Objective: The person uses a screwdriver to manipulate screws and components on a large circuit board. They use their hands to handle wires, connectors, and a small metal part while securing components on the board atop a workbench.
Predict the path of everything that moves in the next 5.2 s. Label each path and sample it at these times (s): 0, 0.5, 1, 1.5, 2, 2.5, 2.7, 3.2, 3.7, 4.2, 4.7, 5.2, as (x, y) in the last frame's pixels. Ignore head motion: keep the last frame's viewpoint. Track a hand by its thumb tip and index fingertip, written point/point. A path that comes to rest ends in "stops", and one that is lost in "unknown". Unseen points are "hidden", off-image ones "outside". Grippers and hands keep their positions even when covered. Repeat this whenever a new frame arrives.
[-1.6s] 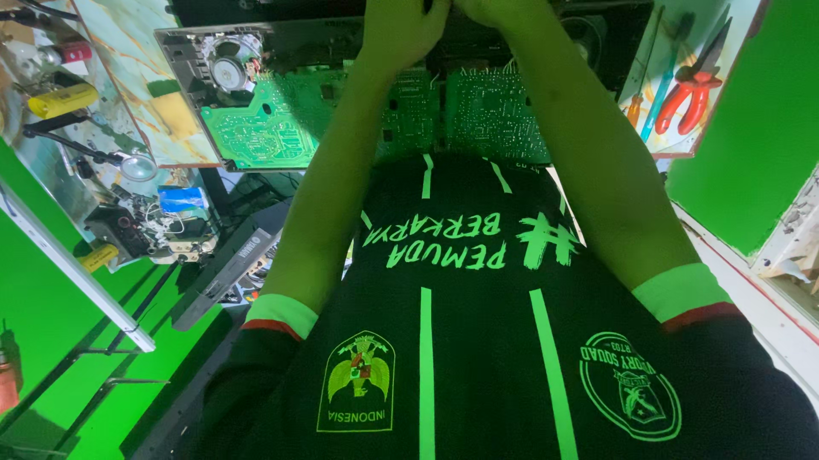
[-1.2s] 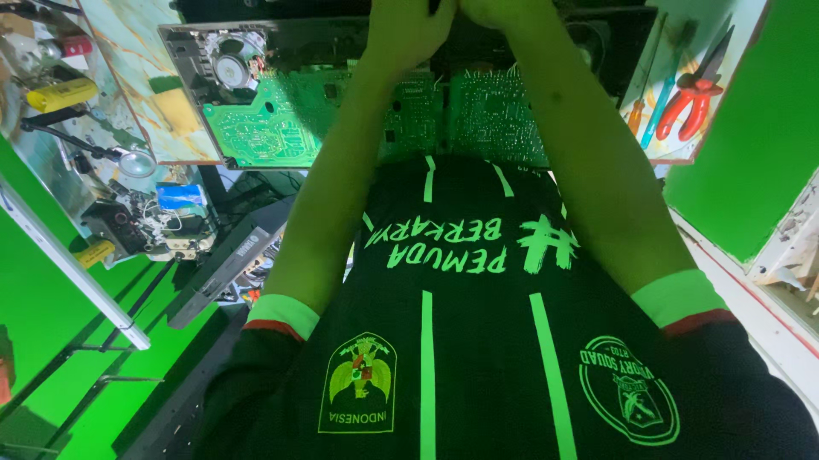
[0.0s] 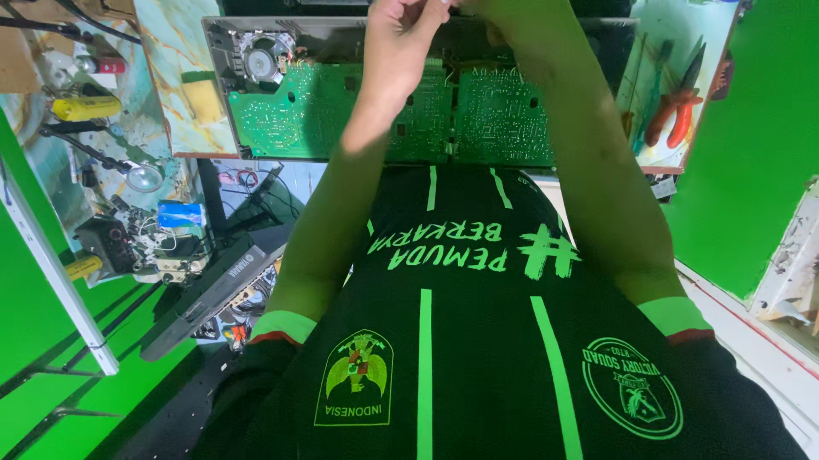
small metal part: hidden hidden hidden hidden hidden (437, 137) (475, 152) (629, 167) (673, 163) hidden hidden hidden
left hand: outside (391, 30)/(407, 16) (376, 89)/(387, 79) (389, 101)/(397, 104) (404, 101)/(411, 107) (441, 130)/(451, 103) (476, 150)/(487, 126) (630, 167)/(613, 170) (678, 164)/(670, 159) (643, 162)/(633, 149) (628, 172)/(643, 138) (638, 164)/(645, 147)
right hand: outside/(465, 4) (461, 47)/(435, 53) (443, 81)/(442, 71) (429, 98)/(447, 89) (431, 103)/(451, 95) (440, 149)/(444, 135) (478, 170)/(484, 156) (627, 191)/(641, 177) (671, 179)/(685, 167) (652, 154)/(659, 143) (646, 154)/(653, 142) (648, 153)/(667, 139)

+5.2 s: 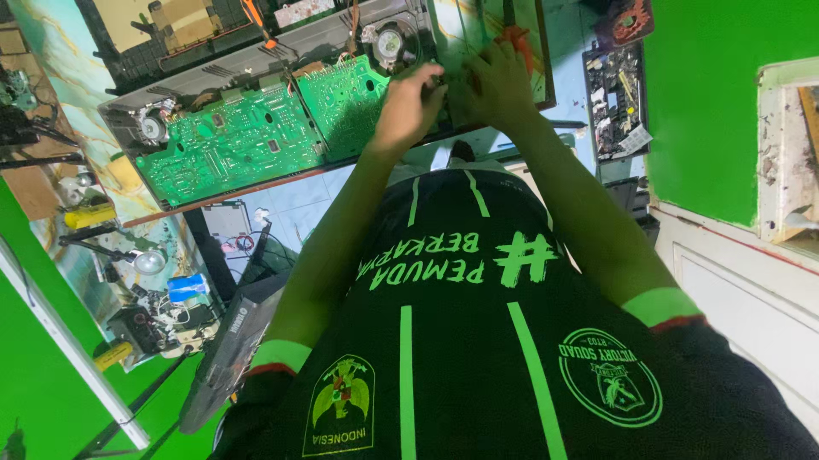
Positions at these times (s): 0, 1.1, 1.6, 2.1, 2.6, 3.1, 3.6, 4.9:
orange-handled screwdriver: (257, 20) (257, 20) (257, 20) (252, 7) outside outside outside outside
left hand: (445, 86)/(445, 68) (173, 52)/(181, 47) (213, 51)/(207, 27) (242, 62)/(239, 29) (254, 38)/(256, 17) outside outside (281, 3)/outside
right hand: (452, 73)/(459, 54) (236, 46)/(242, 34) (229, 48)/(236, 13) (232, 40)/(230, 22) outside outside outside outside

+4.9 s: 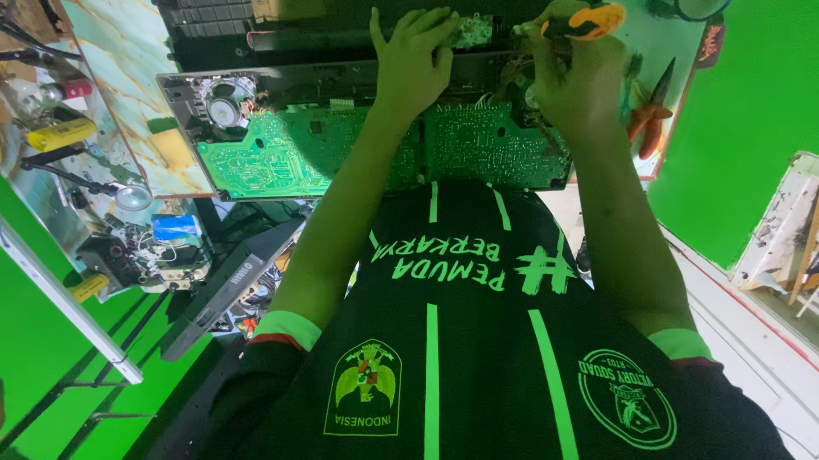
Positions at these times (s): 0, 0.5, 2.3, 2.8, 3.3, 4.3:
orange-handled screwdriver: (584, 23) (581, 22) (508, 40) (489, 50) (493, 54) (504, 65)
left hand: (441, 45)/(456, 17) (443, 43)/(457, 16) (481, 52)/(487, 43) (480, 54)/(468, 54) (492, 57)/(489, 43) (485, 86)/(497, 42)
right hand: (538, 34)/(544, 28) (532, 35)/(540, 31) (484, 73)/(491, 45) (493, 68)/(501, 48) unknown

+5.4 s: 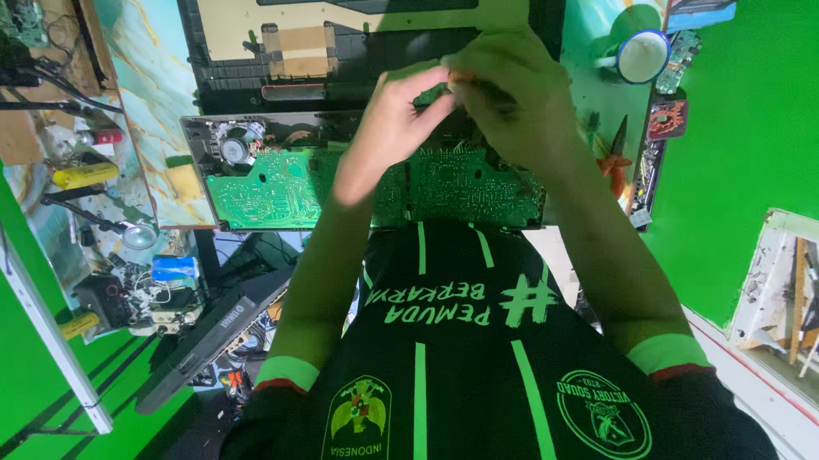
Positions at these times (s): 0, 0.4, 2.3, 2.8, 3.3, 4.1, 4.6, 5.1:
orange-handled screwdriver: (458, 79) (466, 83) hidden (483, 104) (476, 111) (471, 126) (473, 101) (480, 98)

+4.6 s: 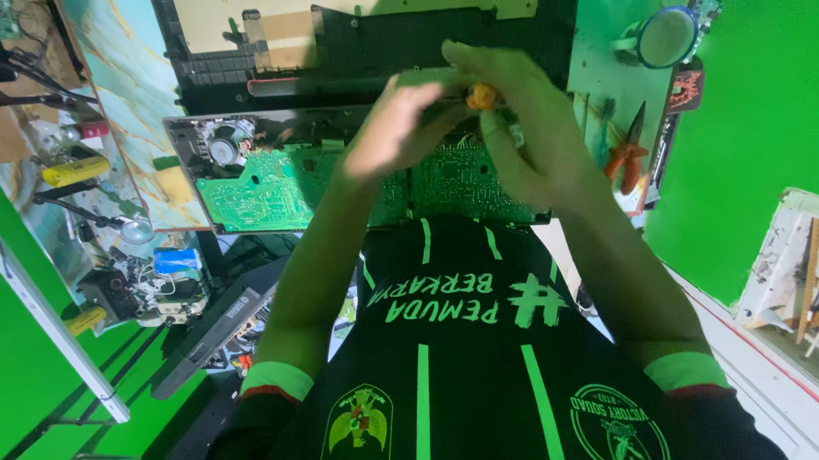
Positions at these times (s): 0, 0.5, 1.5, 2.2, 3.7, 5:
orange-handled screwdriver: (480, 98) (487, 94) (475, 91) (478, 96) (462, 99) (465, 69)
left hand: (465, 114)/(478, 87) (471, 104)/(476, 64) (464, 99)/(471, 72) (469, 113)/(473, 81) (463, 119)/(471, 82) (459, 101)/(460, 60)
right hand: (467, 108)/(478, 57) (469, 94)/(468, 54) (461, 112)/(463, 74) (459, 115)/(466, 64) (456, 104)/(471, 83) (466, 81)/(457, 49)

